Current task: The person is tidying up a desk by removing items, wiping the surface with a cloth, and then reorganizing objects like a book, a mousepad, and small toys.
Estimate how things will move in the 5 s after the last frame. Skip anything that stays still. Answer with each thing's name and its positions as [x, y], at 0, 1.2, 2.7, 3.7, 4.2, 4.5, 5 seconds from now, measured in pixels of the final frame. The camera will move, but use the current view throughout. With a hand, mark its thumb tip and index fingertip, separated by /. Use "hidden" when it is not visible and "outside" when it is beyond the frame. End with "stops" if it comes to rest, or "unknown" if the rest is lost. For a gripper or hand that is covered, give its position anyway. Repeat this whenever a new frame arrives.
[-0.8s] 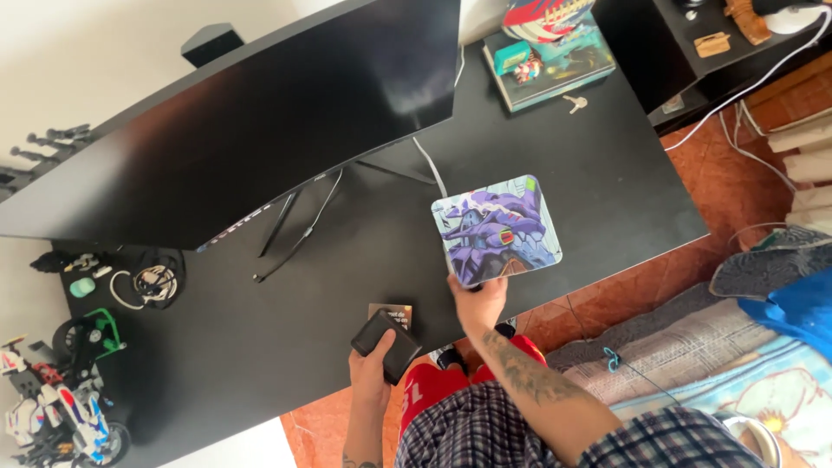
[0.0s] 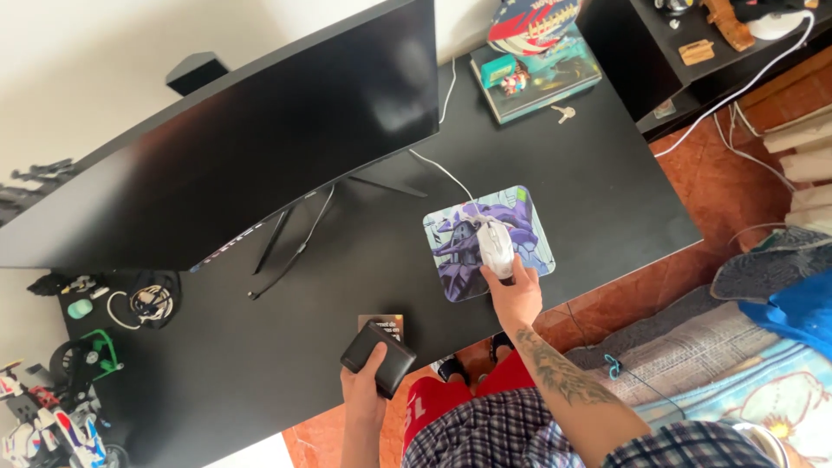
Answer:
black wallet: [378, 359] [449, 303] [608, 304] [610, 130] stops
small printed cardboard packet: [383, 325] hidden [664, 283] [679, 133] [672, 185] [664, 147] [699, 142]
silver nail clipper: hidden hidden [574, 276] [638, 177] [663, 148] [662, 106] [692, 97]
left hand: [382, 344]/[372, 337] [468, 279]/[445, 283] [572, 272]/[561, 298] [616, 194]/[599, 194] [629, 176]/[617, 168] [630, 128]/[613, 131] [634, 135]/[633, 126]
right hand: [484, 270]/[515, 253] [531, 231]/[546, 220] [644, 262]/[652, 286] [661, 133]/[647, 148] [645, 182]/[634, 180] [643, 137]/[634, 139] [673, 132]/[661, 132]

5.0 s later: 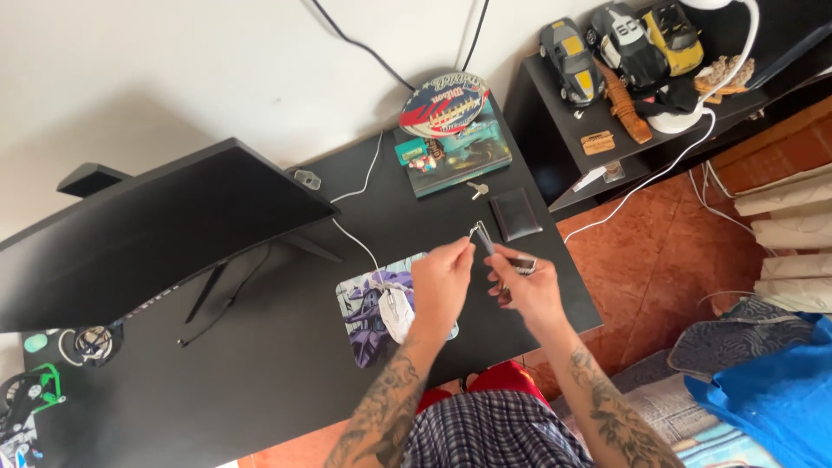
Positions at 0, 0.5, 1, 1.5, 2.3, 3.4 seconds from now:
small printed cardboard packet: [520, 266] [498, 281] [478, 230] [476, 225] outside outside
silver nail clipper: [482, 238] [470, 247] [455, 214] [447, 201] [396, 282] hidden
left hand: [469, 251]/[469, 242] [473, 261]/[457, 251] [469, 333]/[465, 330] [456, 358]/[454, 354] outside/[342, 464] outside
right hand: [493, 256]/[492, 251] [468, 278]/[472, 265] [466, 232]/[459, 237] [459, 221]/[458, 234] outside/[357, 458] outside

